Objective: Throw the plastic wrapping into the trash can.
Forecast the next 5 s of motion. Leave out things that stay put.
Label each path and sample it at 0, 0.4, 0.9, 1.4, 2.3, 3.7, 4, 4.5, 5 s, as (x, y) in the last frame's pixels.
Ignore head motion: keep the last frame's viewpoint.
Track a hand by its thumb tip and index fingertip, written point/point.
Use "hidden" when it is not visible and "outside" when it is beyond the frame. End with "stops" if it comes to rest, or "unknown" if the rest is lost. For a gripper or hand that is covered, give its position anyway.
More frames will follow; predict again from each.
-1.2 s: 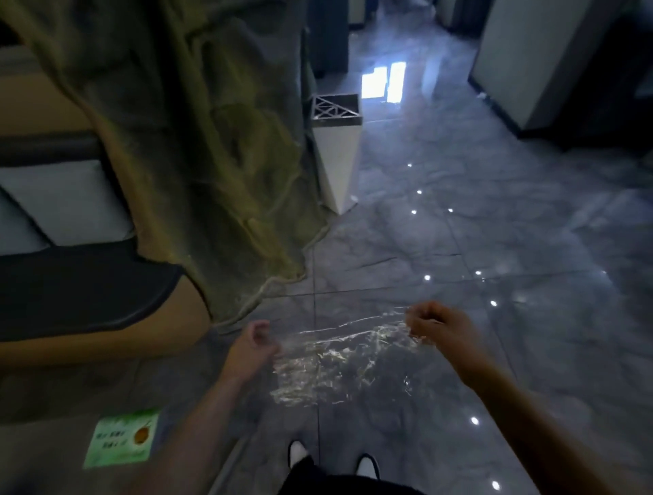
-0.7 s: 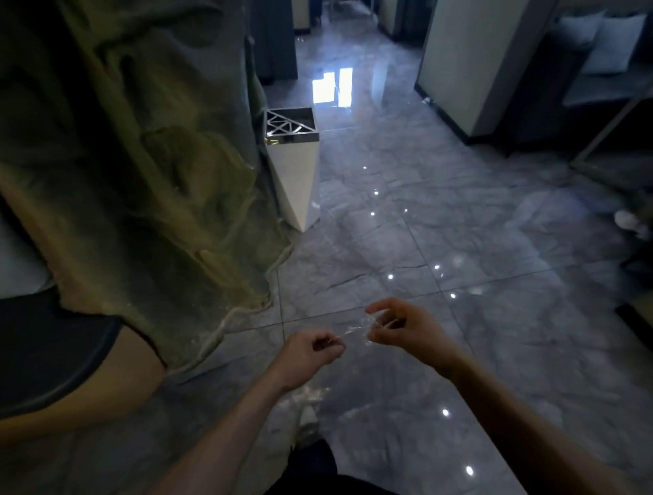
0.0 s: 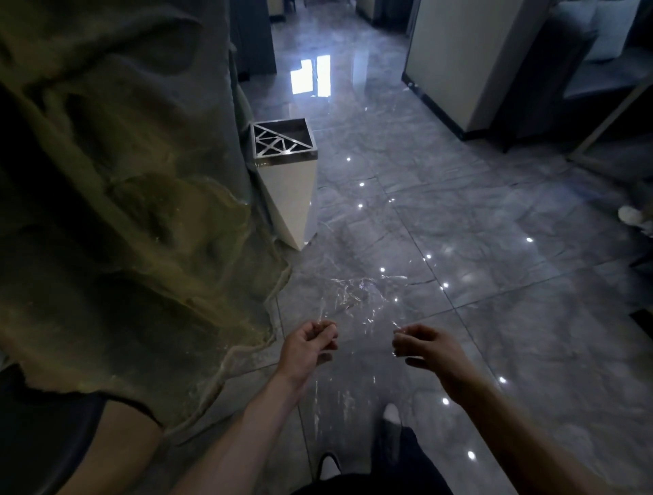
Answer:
clear plastic wrapping: (359, 342) (386, 271) (417, 205) (394, 155) (380, 95) (321, 103) (321, 100) (313, 106) (308, 120)
left hand: (334, 330)/(333, 327) (357, 273)/(358, 267) (389, 202)/(389, 197) (369, 153)/(369, 151) (361, 97)/(362, 94) (320, 114)/(320, 116) (321, 120)/(322, 117) (313, 109)/(316, 112) (310, 125)/(309, 126)
right hand: (397, 337)/(394, 336) (426, 264)/(421, 265) (448, 202)/(446, 203) (419, 143)/(417, 146) (399, 89)/(398, 91) (314, 91)/(312, 94) (317, 82)/(310, 87) (305, 99)/(302, 103) (299, 115)/(299, 115)

